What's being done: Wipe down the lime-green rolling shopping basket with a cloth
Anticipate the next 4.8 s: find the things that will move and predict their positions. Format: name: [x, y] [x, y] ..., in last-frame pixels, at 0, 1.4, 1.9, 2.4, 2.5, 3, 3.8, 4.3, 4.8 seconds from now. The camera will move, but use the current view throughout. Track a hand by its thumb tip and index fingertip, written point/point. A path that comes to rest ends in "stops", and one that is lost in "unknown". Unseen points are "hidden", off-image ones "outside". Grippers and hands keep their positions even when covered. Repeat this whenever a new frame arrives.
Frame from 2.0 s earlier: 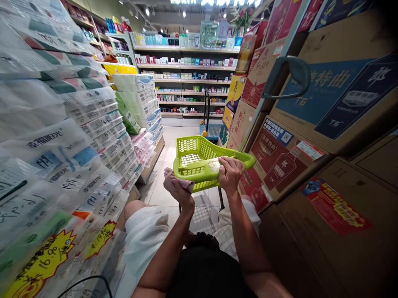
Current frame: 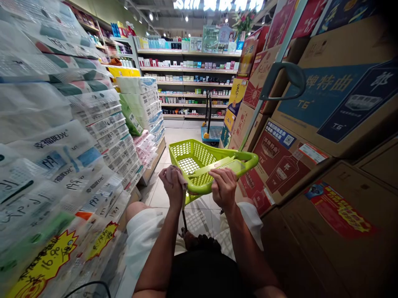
pinkish-grey cloth: hidden hidden hidden [182, 184] [182, 182] [186, 179] [185, 191] [185, 189] [192, 183]
right hand: [215, 183]/[208, 179] [223, 179]/[219, 184] [223, 179]/[219, 183] [223, 179]/[219, 183] [223, 179]/[218, 183] [223, 178]/[218, 183] [218, 179]/[214, 182] [222, 179]/[217, 182] [205, 185]/[200, 180]

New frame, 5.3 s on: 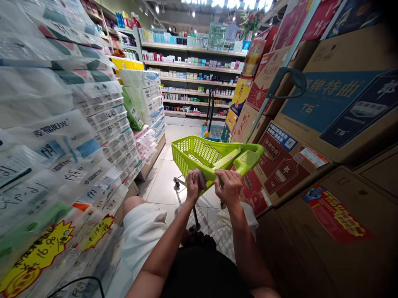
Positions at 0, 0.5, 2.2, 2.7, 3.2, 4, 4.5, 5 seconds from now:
pinkish-grey cloth: [198, 178] hidden [196, 187] [198, 185] [198, 185] [198, 184] [197, 184] [200, 188]
right hand: [218, 177]/[214, 175] [217, 178]/[214, 175] [214, 180]/[211, 175] [214, 180]/[211, 175] [214, 180]/[211, 175] [214, 179]/[211, 174] [215, 179]/[213, 177] [231, 177]/[228, 178]

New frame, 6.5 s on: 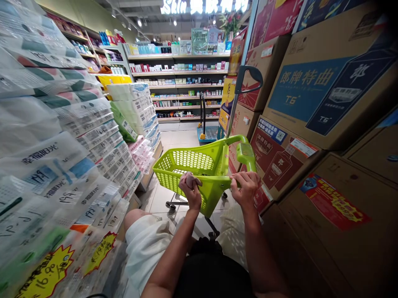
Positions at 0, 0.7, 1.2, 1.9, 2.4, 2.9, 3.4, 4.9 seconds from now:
pinkish-grey cloth: [190, 180] [206, 177] [193, 176] [189, 176] [180, 173] [157, 165] [168, 169] [203, 177]
left hand: [194, 181]/[189, 177] [204, 179]/[205, 173] [196, 179]/[197, 174] [185, 177]/[186, 172] [176, 174]/[178, 169] [161, 166]/[162, 165] [169, 169]/[171, 166] [202, 183]/[205, 177]
right hand: [234, 180]/[231, 182] [225, 184]/[218, 178] [223, 183]/[216, 179] [207, 179]/[200, 177] [201, 175]/[195, 173] [197, 173]/[192, 172] [197, 172]/[191, 170] [241, 175]/[234, 174]

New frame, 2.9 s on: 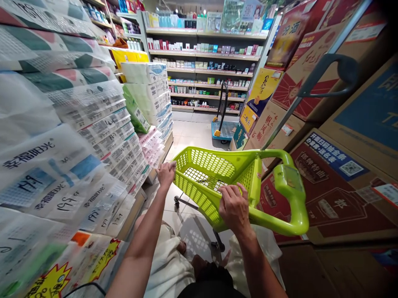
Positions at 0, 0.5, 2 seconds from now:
lime-green rolling shopping basket: [221, 180] [220, 182] [233, 186]
pinkish-grey cloth: [169, 168] [182, 175] [225, 196]
left hand: [174, 170]/[175, 169] [184, 177]/[186, 173] [224, 205]/[228, 197]
right hand: [223, 197]/[216, 194] [224, 196]/[216, 192] [290, 218]/[278, 212]

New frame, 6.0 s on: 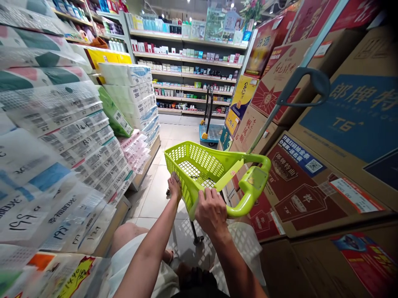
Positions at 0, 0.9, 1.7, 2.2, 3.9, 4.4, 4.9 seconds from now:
lime-green rolling shopping basket: [208, 175] [211, 177] [217, 183] [218, 186] [217, 201] [220, 201] [217, 196]
pinkish-grey cloth: hidden [179, 187] [185, 181] [193, 192] [206, 197] [209, 199] [206, 195]
right hand: [204, 199]/[200, 198] [202, 203]/[198, 201] [225, 212]/[220, 211] [228, 213]/[222, 209] unknown

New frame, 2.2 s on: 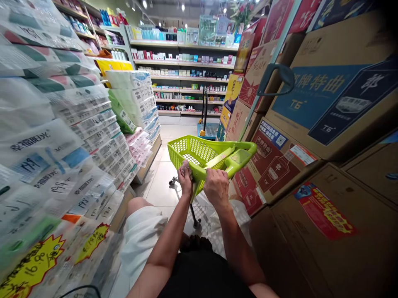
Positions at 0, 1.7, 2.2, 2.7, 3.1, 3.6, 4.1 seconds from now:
lime-green rolling shopping basket: [204, 161] [205, 175] [208, 175] [205, 171] [205, 174] [195, 168] [195, 169]
pinkish-grey cloth: [185, 169] [196, 172] [199, 174] [196, 171] [183, 167] [178, 167] [158, 171]
left hand: [186, 166]/[187, 165] [200, 172]/[202, 170] [201, 172]/[203, 170] [199, 170]/[201, 169] [184, 168]/[185, 166] [183, 168]/[184, 165] [165, 172]/[164, 169]

